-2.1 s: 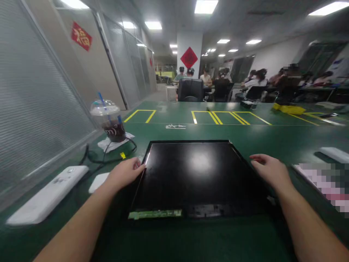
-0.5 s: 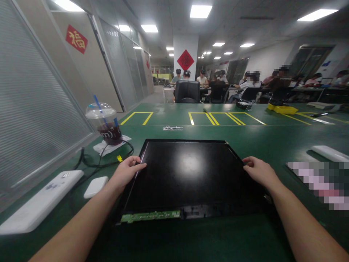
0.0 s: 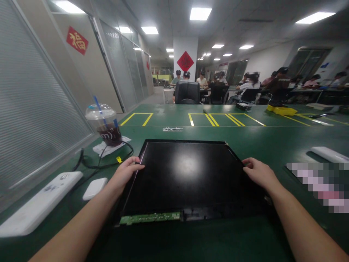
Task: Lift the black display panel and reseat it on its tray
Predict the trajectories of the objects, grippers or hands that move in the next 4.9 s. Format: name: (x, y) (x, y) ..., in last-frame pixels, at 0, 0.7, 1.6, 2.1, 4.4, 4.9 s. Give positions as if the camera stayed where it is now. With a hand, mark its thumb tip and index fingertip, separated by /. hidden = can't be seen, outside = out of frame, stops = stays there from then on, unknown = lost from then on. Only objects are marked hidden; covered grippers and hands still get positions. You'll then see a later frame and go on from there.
black display panel: (190, 174) (188, 172) (190, 173) (189, 172) hidden (257, 143)
left hand: (144, 167)/(138, 163) (143, 162)/(142, 151) (149, 167)/(146, 158) (149, 166)/(145, 156) (147, 163)/(145, 161) (147, 164)/(145, 160)
right hand: (246, 168)/(243, 164) (246, 168)/(242, 164) (246, 168)/(241, 162) (241, 162)/(239, 160) unknown

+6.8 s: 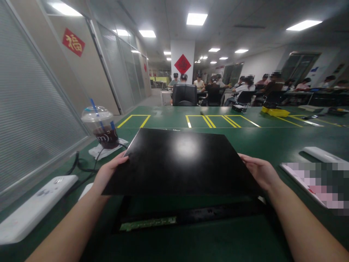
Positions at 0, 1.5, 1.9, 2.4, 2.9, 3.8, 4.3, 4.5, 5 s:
black display panel: (183, 162) (179, 172) (181, 173) (182, 173) (182, 172) (185, 172) stops
left hand: (132, 159)/(136, 147) (137, 161)/(133, 158) (138, 164)/(134, 159) (142, 163)/(137, 160) (140, 161)/(139, 159) (142, 163)/(142, 158) stops
right hand: (243, 160)/(234, 155) (237, 159)/(236, 156) (237, 159)/(236, 156) (238, 159)/(238, 156) stops

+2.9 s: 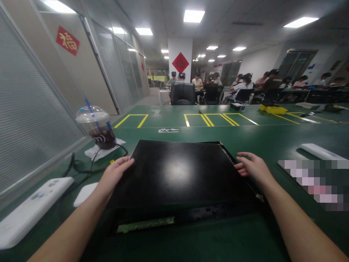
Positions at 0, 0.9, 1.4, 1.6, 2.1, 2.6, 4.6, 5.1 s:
left hand: (137, 162)/(136, 160) (140, 164)/(140, 159) (143, 165)/(141, 161) (144, 165)/(141, 161) (141, 166)/(141, 161) (142, 165)/(141, 162) (140, 172)/(136, 174) (140, 172)/(136, 174)

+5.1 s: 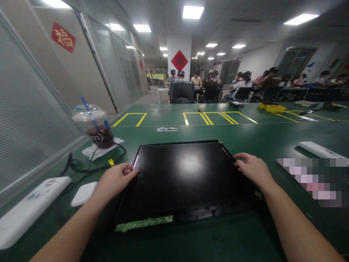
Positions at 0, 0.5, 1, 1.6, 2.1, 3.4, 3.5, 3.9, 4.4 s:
left hand: (138, 171)/(134, 173) (139, 171)/(134, 174) (138, 171)/(136, 171) (133, 171)/(124, 180) (131, 171)/(129, 179) (137, 163)/(135, 156) (137, 164)/(137, 158) (142, 166)/(140, 164) (141, 166)/(140, 162)

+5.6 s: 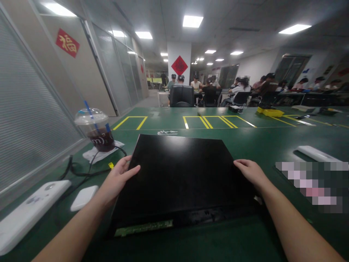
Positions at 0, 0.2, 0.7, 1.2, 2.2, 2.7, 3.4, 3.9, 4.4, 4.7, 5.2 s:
black display panel: (183, 172) (182, 168) (187, 164) (223, 145) (259, 148) (254, 147) (227, 150) (208, 152) (194, 164) (187, 166) (182, 166)
left hand: (143, 166)/(138, 158) (138, 165)/(134, 155) (127, 158)/(132, 156) (133, 165)/(130, 159) (131, 178)/(135, 166) (131, 177)/(136, 166) (135, 171)/(136, 164) (128, 161)/(129, 156) (133, 164)/(136, 159) (132, 163)/(135, 157) (131, 161)/(131, 154)
right hand: (234, 162)/(232, 165) (235, 159)/(234, 158) (242, 160)/(233, 158) (248, 155)/(246, 154) (266, 157)/(277, 159) (260, 157)/(267, 157) unknown

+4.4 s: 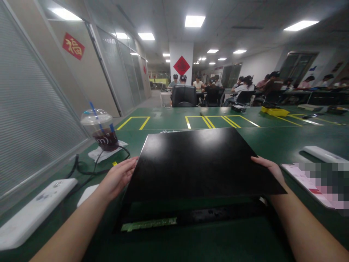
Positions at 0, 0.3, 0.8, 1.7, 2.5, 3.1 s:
black display panel: (196, 164) (189, 166) (184, 166) (177, 172) (181, 174) (186, 174)
left hand: (137, 163)/(140, 158) (136, 163)/(138, 156) (134, 161)/(134, 153) (130, 162)/(130, 156) (136, 166)/(136, 161) (142, 167)/(140, 163)
right hand: (249, 160)/(246, 154) (241, 158)/(237, 159) (236, 160)/(234, 159) (239, 159)/(236, 158) (241, 158)/(238, 158) (242, 158)/(240, 158)

